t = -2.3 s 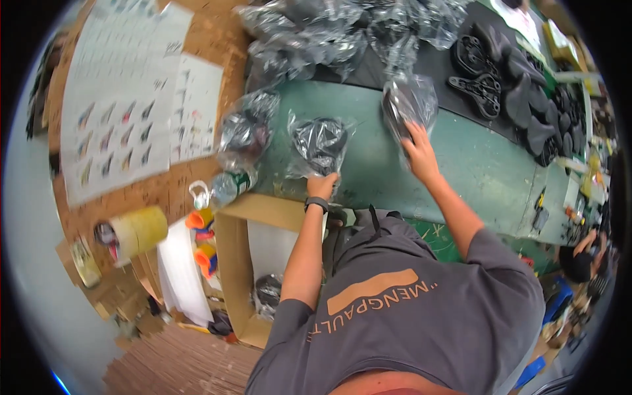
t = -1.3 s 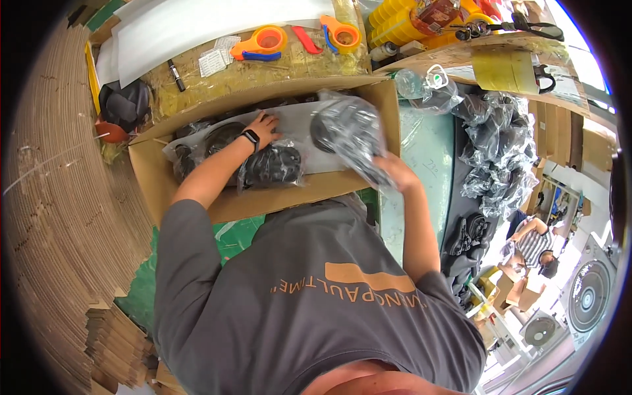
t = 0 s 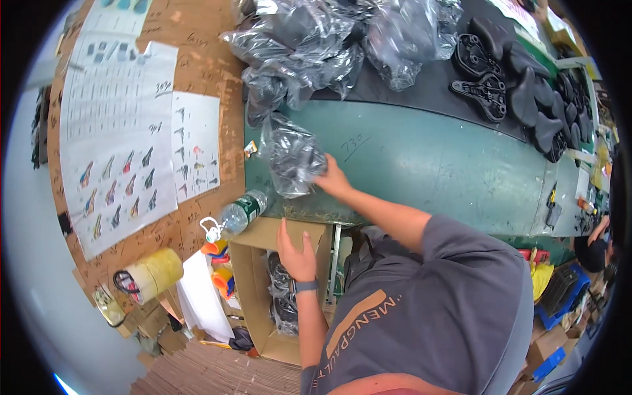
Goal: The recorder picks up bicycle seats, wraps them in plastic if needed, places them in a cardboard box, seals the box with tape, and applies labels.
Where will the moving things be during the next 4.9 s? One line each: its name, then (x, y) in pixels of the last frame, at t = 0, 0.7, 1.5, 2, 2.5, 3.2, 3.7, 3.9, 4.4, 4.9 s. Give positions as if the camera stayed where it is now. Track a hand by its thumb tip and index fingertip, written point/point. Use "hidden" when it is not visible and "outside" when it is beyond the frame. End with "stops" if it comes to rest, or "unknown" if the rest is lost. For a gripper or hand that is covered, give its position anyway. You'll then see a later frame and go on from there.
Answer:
black bicycle seat in plastic bag: (293, 155) (328, 159) (346, 201) (330, 251) (295, 240) hidden hidden hidden hidden hidden
black bicycle seat in plastic bag: hidden (483, 121) (412, 136) (437, 164) (356, 181) (356, 181) (356, 181) hidden hidden hidden
long cardboard box: (276, 291) (276, 291) (276, 291) (276, 291) (276, 291) (276, 291) (276, 291) (291, 302) stops
left hand: (305, 234)/(284, 219) (339, 168)/(335, 151) (325, 205)/(332, 195) (327, 271)/(315, 256) (301, 240)/(302, 239) (303, 299)/(285, 294) (290, 362)/(295, 362) (289, 334)/(294, 326) (307, 323)/(289, 319) (310, 312)/(297, 308)
right hand: (315, 178)/(326, 153) (466, 108)/(477, 85) (423, 155)/(413, 130) (447, 180)/(446, 163) (383, 201)/(389, 176) (290, 261)/(273, 234) (298, 259)/(277, 238) (320, 283)/(304, 254) (297, 265)/(270, 249) (288, 296)/(266, 290)

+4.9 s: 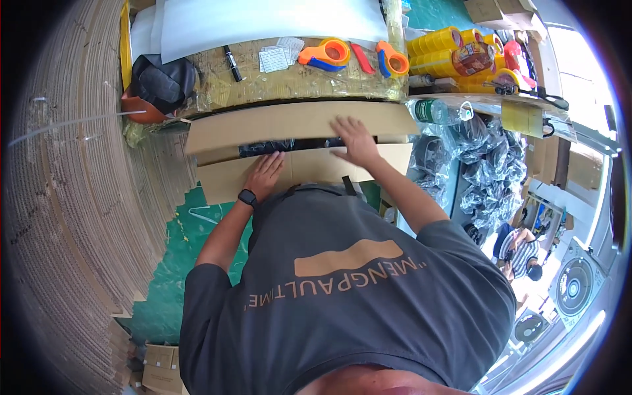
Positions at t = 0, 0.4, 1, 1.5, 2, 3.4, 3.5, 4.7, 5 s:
long cardboard box: (299, 148) (308, 148) (310, 148) (301, 180) (303, 178) (232, 187) (232, 187) (309, 188) (321, 181)
orange and blue tape dispenser: (391, 60) (391, 60) (395, 62) (317, 126) (326, 140) (217, 194) (207, 193) (380, 207) (364, 190)
left hand: (280, 178)/(284, 160) (287, 151)/(286, 108) (287, 153)/(292, 104) (293, 190)/(296, 149) (295, 182)/(299, 141) (149, 175)/(150, 166) (145, 173)/(145, 165) (334, 167)/(316, 152) (327, 164)/(310, 149)
right hand: (333, 153)/(335, 122) (328, 160)/(330, 134) (389, 69)/(395, 59) (312, 112)/(316, 112) (312, 129)/(322, 129) (225, 208)/(214, 192) (215, 206)/(205, 191) (380, 219)/(376, 206) (363, 202)/(363, 195)

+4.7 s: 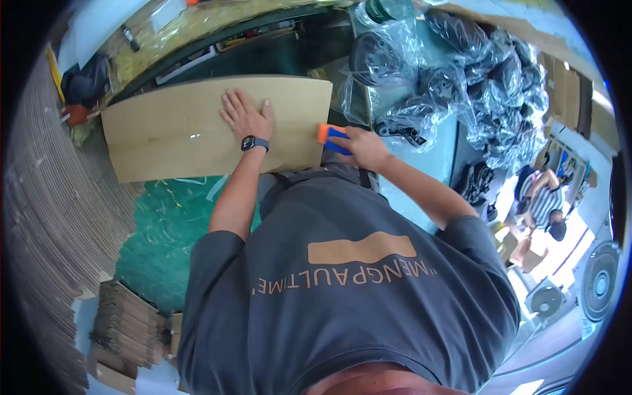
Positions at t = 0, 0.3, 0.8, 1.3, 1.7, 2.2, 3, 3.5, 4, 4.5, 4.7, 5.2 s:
long cardboard box: (222, 130) (238, 119) (254, 116) (232, 116) (209, 115) stops
orange and blue tape dispenser: (336, 139) (326, 121) (308, 117) (337, 146) (267, 26) outside stops
small white label: hidden hidden hidden hidden hidden (169, 13) (219, 128) (297, 160) (309, 147) (312, 140) (322, 142) (316, 160)
left hand: (268, 99)/(239, 86) (258, 97)/(230, 85) (253, 101)/(225, 89) (257, 99)/(228, 88) (161, 116)/(139, 115) (152, 117)/(130, 116) (218, 127)/(223, 121) (305, 161)/(308, 156) (316, 151)/(314, 139) (314, 155)/(311, 148) (325, 164)/(326, 153) (319, 171)/(320, 167)
right hand: (338, 155)/(330, 139) (326, 136)/(326, 127) (323, 106)/(320, 104) (351, 130)/(341, 135) (276, 23)/(291, 12) (175, 14)/(179, 2) (233, 134)/(235, 126) (330, 167)/(324, 164) (341, 166)/(342, 165) (334, 173)/(340, 176) (334, 180)/(340, 182) (342, 176)/(346, 174)

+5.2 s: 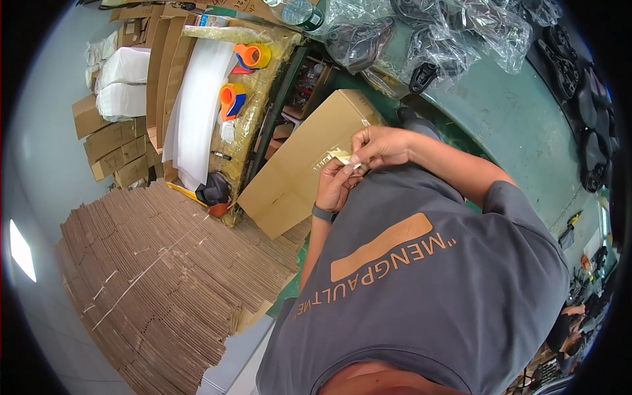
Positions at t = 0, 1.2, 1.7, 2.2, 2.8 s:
long cardboard box: (306, 165) (306, 165) (306, 165) (334, 168) (317, 191)
small white label: (345, 159) (358, 101) hidden hidden hidden
left hand: (345, 166)/(350, 162) (348, 146)/(336, 123) (317, 173)/(299, 171) (249, 218)/(255, 221) (255, 222)/(267, 224)
right hand: (355, 159)/(360, 155) (358, 99)/(359, 103) (350, 87)/(354, 89) (399, 116)/(402, 128) (385, 108)/(387, 117)

